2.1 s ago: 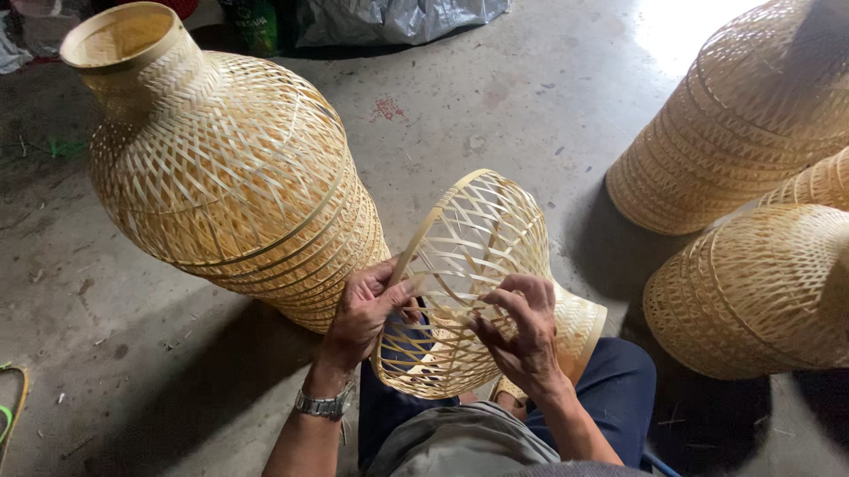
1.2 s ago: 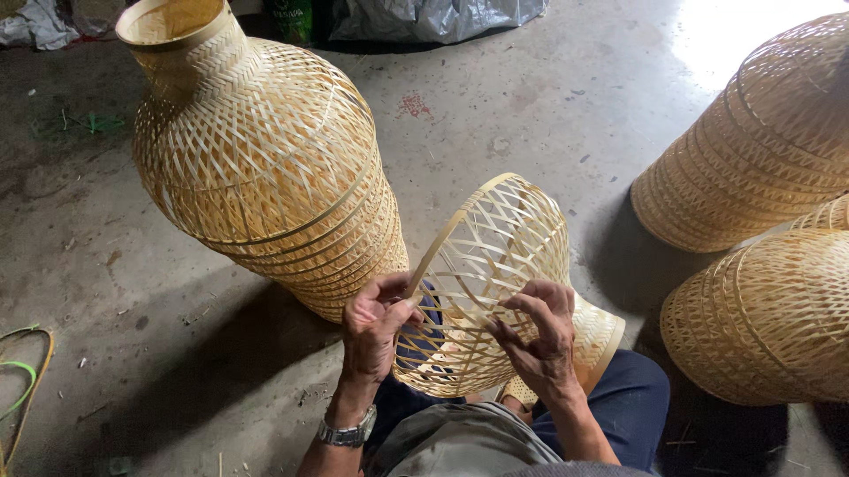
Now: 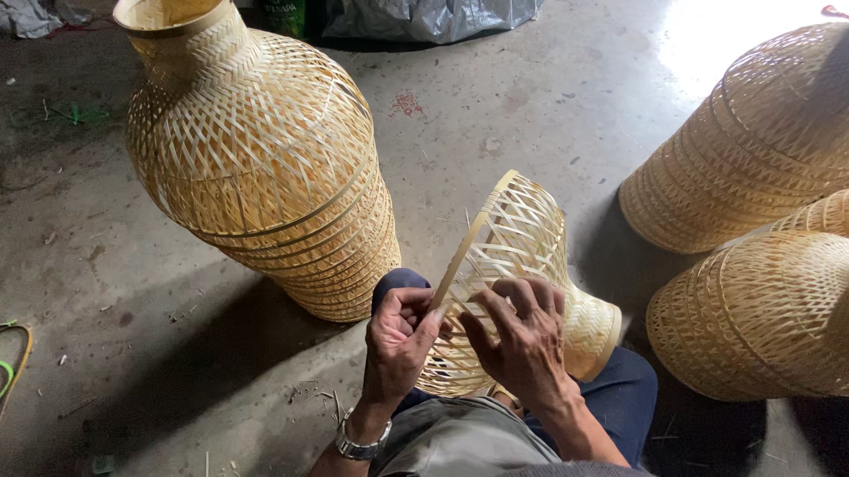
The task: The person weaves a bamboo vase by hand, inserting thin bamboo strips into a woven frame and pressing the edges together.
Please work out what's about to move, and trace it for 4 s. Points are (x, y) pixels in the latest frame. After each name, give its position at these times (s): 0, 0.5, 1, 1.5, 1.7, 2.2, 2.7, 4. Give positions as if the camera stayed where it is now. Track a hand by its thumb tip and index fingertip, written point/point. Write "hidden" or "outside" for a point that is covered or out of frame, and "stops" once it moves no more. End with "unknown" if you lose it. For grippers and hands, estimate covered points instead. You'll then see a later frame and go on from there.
left hand: (437, 313)/(433, 296) (448, 322)/(448, 287) (446, 322)/(447, 290) (442, 316)/(439, 298) (439, 319)/(433, 303) (444, 317)/(434, 302) (429, 315)/(431, 290) (449, 296)/(417, 251)
right hand: (463, 318)/(477, 295) (469, 337)/(459, 311) (471, 342)/(460, 315) (465, 332)/(460, 303) (459, 331)/(459, 305) (465, 334)/(453, 305) (520, 314)/(536, 298) (582, 333)/(584, 321)

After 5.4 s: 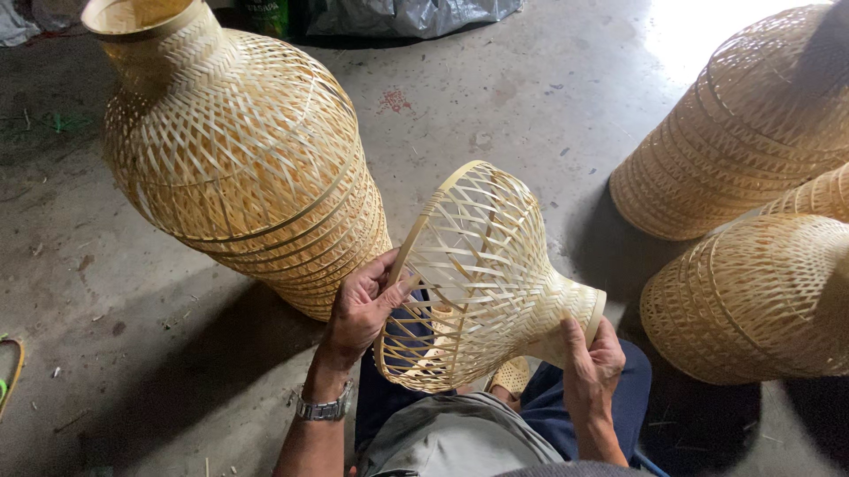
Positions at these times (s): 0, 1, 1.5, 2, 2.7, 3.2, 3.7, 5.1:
open-weave bamboo vase top: (482, 280) (488, 264) (503, 253) (509, 260) (542, 276) (543, 316) stops
left hand: (407, 282)/(413, 252) (398, 291)/(392, 256) (405, 283)/(398, 274) (402, 274)/(414, 273) (496, 235)/(503, 231) (512, 257)/(525, 260) (511, 267)/(521, 272) (526, 262)/(523, 270)
right hand: (569, 320)/(567, 309) (581, 318)/(583, 311) (587, 321)/(589, 310) (595, 324)/(598, 314) (551, 312)/(563, 287) (547, 299)/(558, 299) (548, 309)/(562, 323) (573, 272)/(578, 261)

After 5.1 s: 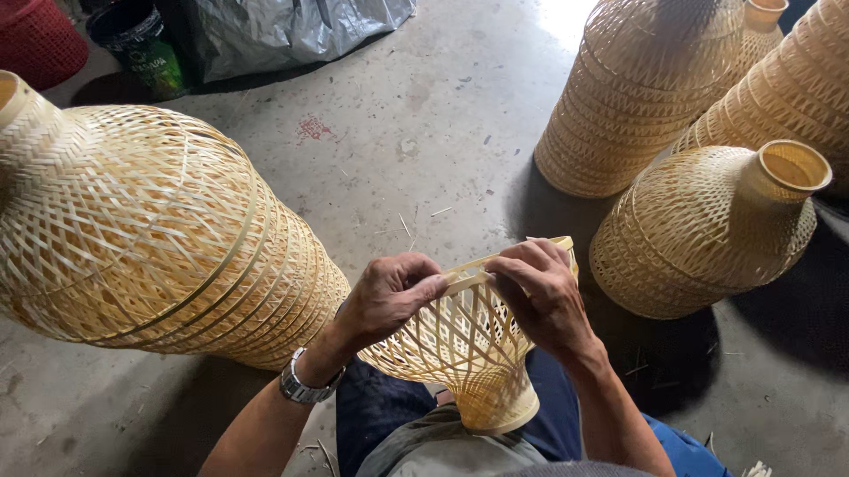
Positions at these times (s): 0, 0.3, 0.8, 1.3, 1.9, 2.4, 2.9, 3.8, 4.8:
open-weave bamboo vase top: (471, 335) (473, 336) (471, 338) (472, 339) (463, 342) (463, 343) (463, 344) (461, 350) (465, 341)
left hand: (444, 281)/(445, 288) (445, 273)/(440, 283) (448, 265)/(438, 278) (436, 284)/(442, 287) (416, 301)/(429, 291) (420, 296)/(428, 293) (421, 293)/(433, 287) (416, 302)/(429, 298) (425, 295)/(435, 287)
right hand: (488, 280)/(490, 268) (488, 279)/(490, 267) (488, 278)/(489, 266) (486, 276)/(489, 263) (492, 275)/(491, 261) (489, 274)/(490, 262) (451, 325)/(459, 291) (436, 320)/(439, 285) (460, 335)/(471, 337)

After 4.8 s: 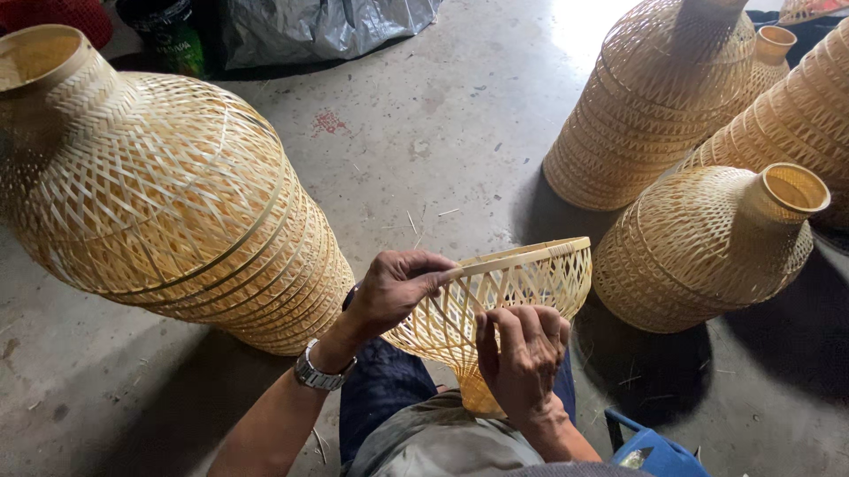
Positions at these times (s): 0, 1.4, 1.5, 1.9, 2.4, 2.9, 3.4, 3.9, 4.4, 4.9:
open-weave bamboo vase top: (484, 322) (483, 315) (481, 310) (480, 304) (478, 336) stops
left hand: (447, 277)/(457, 270) (433, 268)/(437, 260) (422, 266)/(426, 256) (405, 271)/(411, 253) (422, 303)/(424, 288) (460, 280)/(466, 280) (469, 270)/(459, 272) (462, 283)/(460, 280) (453, 277)/(450, 279) (463, 275)/(463, 272)
right hand: (481, 316)/(492, 318) (497, 339)/(515, 312) (529, 322)/(553, 299) (555, 335)/(589, 310) (520, 277)/(523, 245) (506, 281)/(509, 268) (504, 281)/(507, 269) stops

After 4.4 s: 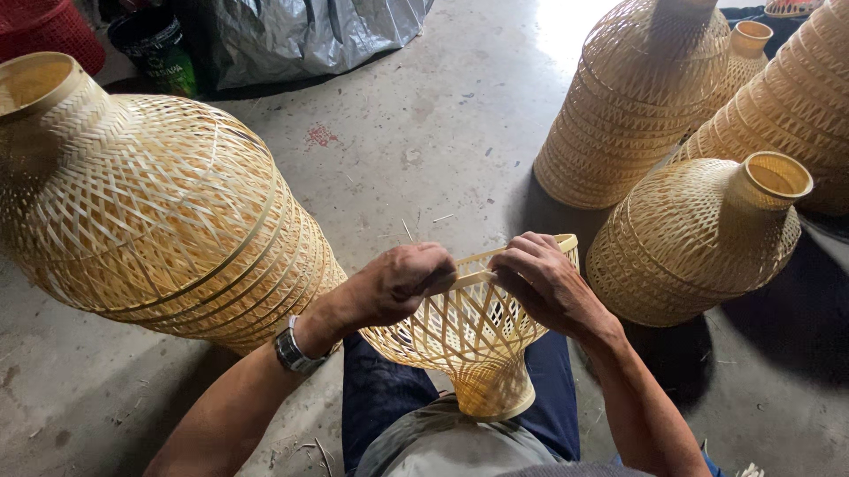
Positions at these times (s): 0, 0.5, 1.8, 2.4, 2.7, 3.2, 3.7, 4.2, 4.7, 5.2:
open-weave bamboo vase top: (474, 329) (473, 330) (473, 279) (488, 291) (491, 293) (489, 295) (490, 296) (485, 298) (484, 303) (483, 305)
left hand: (442, 277)/(440, 279) (452, 275)/(452, 272) (413, 258)/(421, 260) (430, 278)/(439, 275) (436, 288)/(447, 278) (437, 292)/(449, 274) (438, 293)/(450, 274) (432, 291)/(449, 280) (433, 300)/(449, 289) (435, 302)/(452, 292)
right hand: (492, 280)/(493, 266) (488, 283)/(491, 270) (537, 315)/(551, 299) (472, 317)/(480, 315) (465, 302)/(478, 297) (466, 298)/(472, 304) (467, 298)/(474, 299) (465, 301)/(476, 307) (457, 301)/(470, 309) (460, 310)/(470, 311)

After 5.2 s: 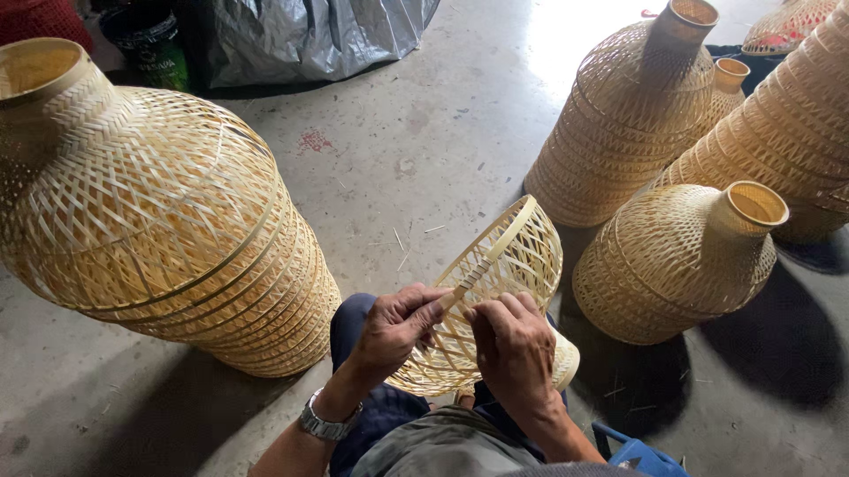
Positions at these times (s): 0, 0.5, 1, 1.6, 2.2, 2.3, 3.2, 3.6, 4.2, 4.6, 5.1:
open-weave bamboo vase top: (490, 310) (488, 328) (486, 324) (485, 317) (484, 314) (484, 315) (485, 310) (485, 310) (485, 310) (487, 310) (482, 295)
left hand: (442, 305)/(458, 297) (439, 309)/(454, 309) (452, 288)/(460, 275) (440, 271)/(444, 260) (418, 271)/(427, 261) (420, 285)/(430, 277) (439, 300)/(450, 278) (433, 291)/(433, 266) (428, 270)/(433, 248) (431, 264)/(426, 245) (418, 259)/(426, 259)
right hand: (468, 313)/(476, 315) (482, 269)/(484, 255) (474, 268)/(477, 257) (470, 263)/(474, 251) (473, 256)/(474, 245) (474, 254)/(475, 244) (475, 239)/(475, 228) (477, 233)/(475, 226) (475, 234)/(473, 228) (477, 235)/(476, 227) (522, 224)/(525, 205)

